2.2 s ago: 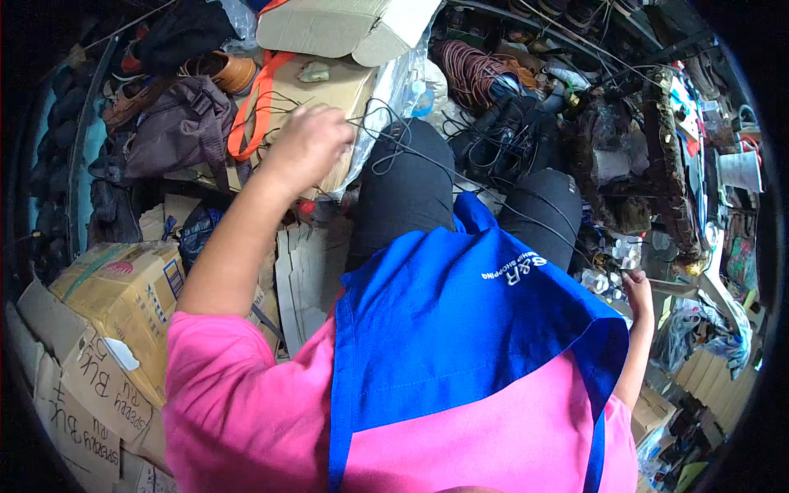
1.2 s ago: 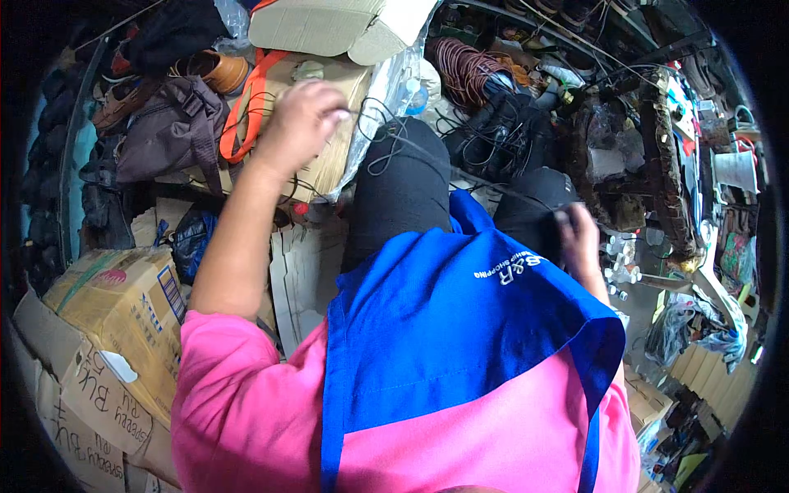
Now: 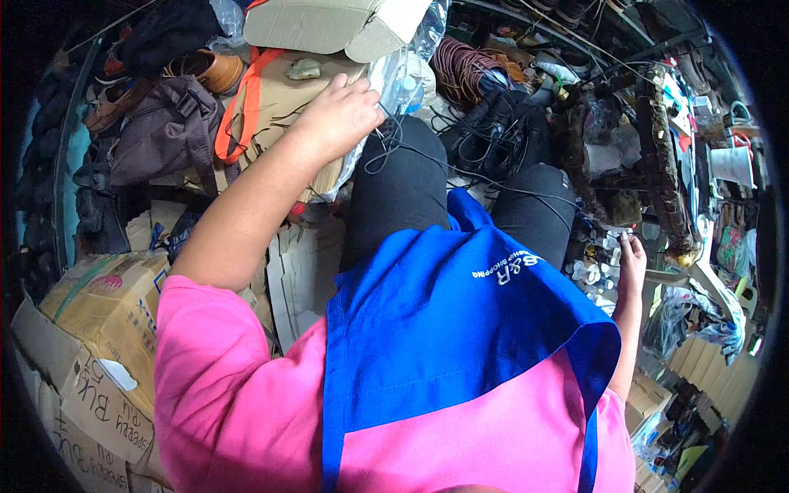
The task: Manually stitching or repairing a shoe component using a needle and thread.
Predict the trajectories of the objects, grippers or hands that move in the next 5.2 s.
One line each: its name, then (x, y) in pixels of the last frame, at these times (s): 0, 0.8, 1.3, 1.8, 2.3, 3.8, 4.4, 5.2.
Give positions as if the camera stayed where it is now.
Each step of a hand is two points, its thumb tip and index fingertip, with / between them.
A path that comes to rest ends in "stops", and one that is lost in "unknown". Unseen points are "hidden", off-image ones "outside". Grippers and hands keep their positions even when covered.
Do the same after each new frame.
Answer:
long black thread: (413, 150) (403, 138) (410, 136) (404, 85) (478, 170) (487, 113) (415, 173) (505, 189)
left hand: (360, 125)/(374, 113) (250, 97)/(252, 90) (347, 102)/(355, 89) (375, 70)/(375, 63) (323, 186)/(314, 133) (420, 116)/(423, 152) (382, 85)/(395, 98) (497, 194)/(470, 204)
right hand: (624, 234)/(619, 235) (621, 260)/(621, 259) (601, 261)/(604, 263) (455, 128)/(449, 88) (576, 78)/(536, 65) (571, 40)/(554, 38) (454, 195)/(449, 145) (506, 180)/(523, 175)

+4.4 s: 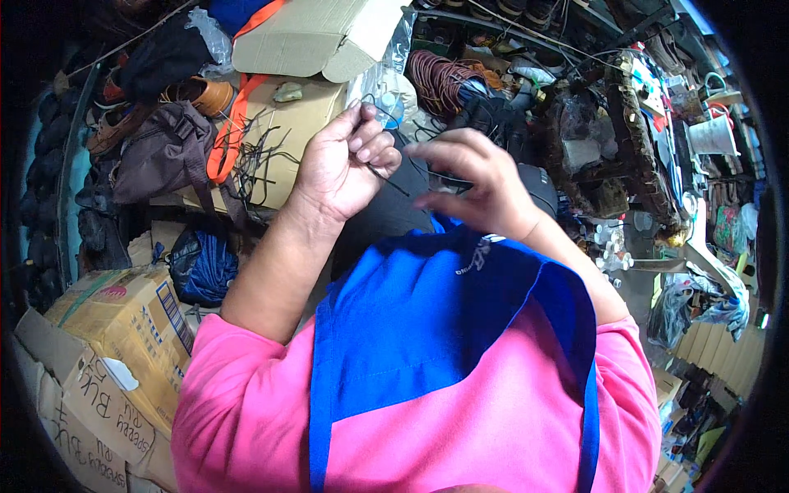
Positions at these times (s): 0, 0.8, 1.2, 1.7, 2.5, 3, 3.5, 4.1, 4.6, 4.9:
long black thread: (392, 179) (471, 184) (476, 181) (437, 246) (456, 314) (469, 200) (489, 195) (537, 182) (534, 185) (521, 181)
blue-handled scissors: hidden hidden (671, 168) (671, 168) (671, 168) (665, 154) (680, 163) (566, 133) (559, 102) (557, 128)
left hand: (357, 102)/(369, 113) (463, 188)/(441, 201) (432, 194)/(417, 208) (430, 262)/(420, 253) (429, 318)/(411, 302) (463, 201)/(453, 213) (490, 214)/(477, 203) (566, 156)/(559, 146) (537, 135)/(527, 143) (539, 158)/(524, 148)
right hand: (428, 196)/(418, 150) (472, 176)/(488, 170) (547, 108)/(531, 127) (453, 268)/(453, 256) (519, 320)/(531, 304) (652, 164)/(670, 168) (679, 183)/(683, 185) (618, 170)/(589, 156) (617, 150)/(574, 127) (585, 117)/(552, 107)

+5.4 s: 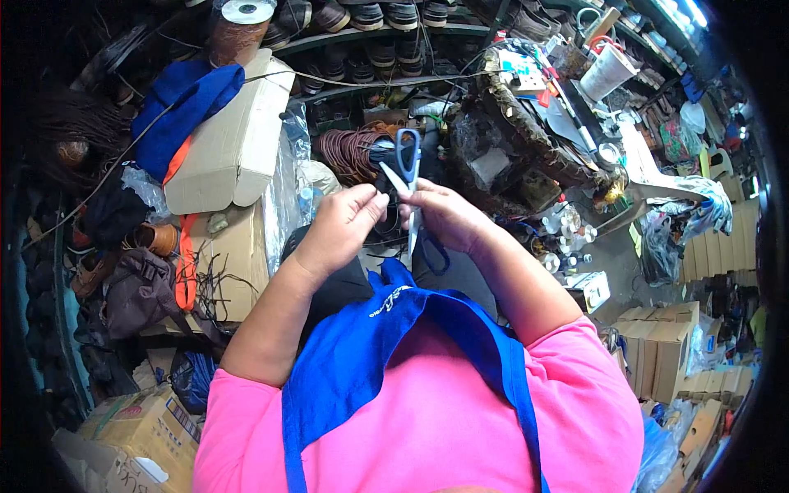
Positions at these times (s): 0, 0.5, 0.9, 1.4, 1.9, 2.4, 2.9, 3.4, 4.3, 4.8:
long black thread: (387, 212) (389, 223) (374, 209) (334, 232) (352, 224) (347, 229) (322, 258) (338, 222) (333, 220) (337, 207)
blue-handled scissors: (411, 195) (395, 205) (391, 199) (415, 183) (354, 203) (379, 192) (369, 256) (339, 186) (336, 191) (368, 174)
left hand: (382, 200)/(379, 216) (381, 221)/(367, 233) (368, 206)/(361, 225) (332, 226)/(331, 237) (349, 227)/(350, 243) (329, 210)/(338, 232) (311, 254)/(320, 261) (329, 220)/(349, 234) (315, 215)/(330, 230) (312, 193)/(320, 210)
right hand: (405, 194)/(398, 190) (398, 203)/(405, 225) (399, 188)/(377, 206) (427, 195)/(431, 225) (361, 212)/(357, 233) (386, 202)/(357, 195) (393, 267)/(406, 282) (337, 229)/(321, 214) (342, 211)/(338, 211) (362, 232)/(363, 194)

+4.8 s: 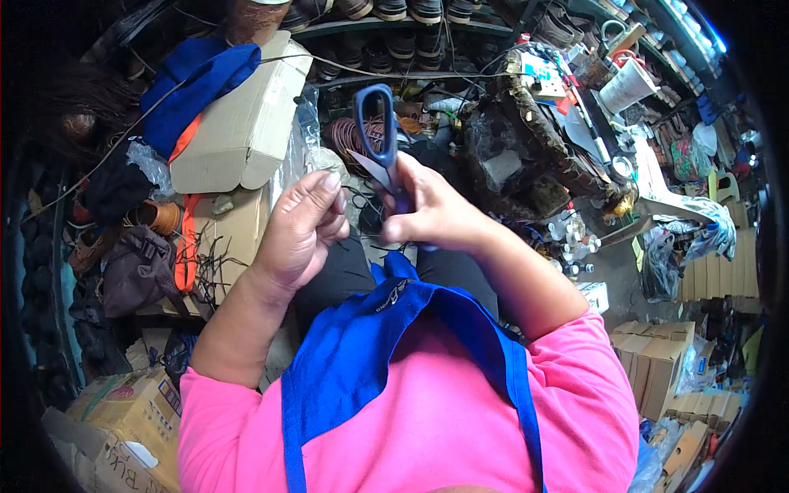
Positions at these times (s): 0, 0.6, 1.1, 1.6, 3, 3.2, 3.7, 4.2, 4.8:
long black thread: (351, 197) (287, 213) (346, 212) (364, 231) (342, 254) (337, 250) (267, 264) (234, 268) (252, 282)
blue-handled scissors: (386, 166) (394, 205) (352, 183) (574, 106) hidden hidden hidden hidden hidden
left hand: (327, 181)/(333, 200) (261, 157)/(268, 170) (332, 190)/(344, 191) (266, 176)/(294, 181) (325, 265)/(322, 258) (303, 277)/(304, 273) (241, 305)/(238, 289) (224, 285)/(214, 275) (256, 301)/(253, 291)
right hand: (376, 226)/(378, 186) (392, 237)/(389, 233) (354, 215)/(371, 202) (562, 125)/(560, 122) (342, 239)/(347, 235) (348, 187)/(353, 192) (257, 209)/(248, 204) (256, 259)/(244, 257) (195, 265)/(192, 260)

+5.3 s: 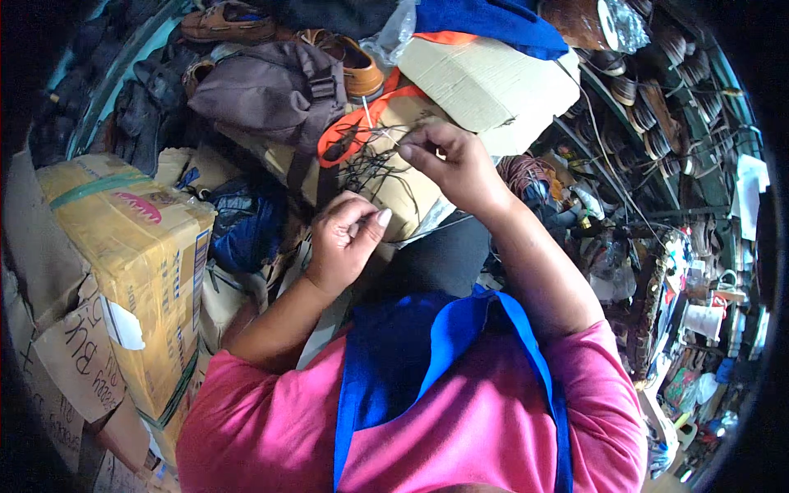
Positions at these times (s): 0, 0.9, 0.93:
long black thread: (409, 210) (526, 256) (528, 258)
left hand: (381, 214)/(375, 218) (522, 241)/(530, 233) (525, 243)/(533, 236)
right hand: (404, 153)/(408, 149) (533, 256)/(532, 251) (534, 258)/(533, 253)

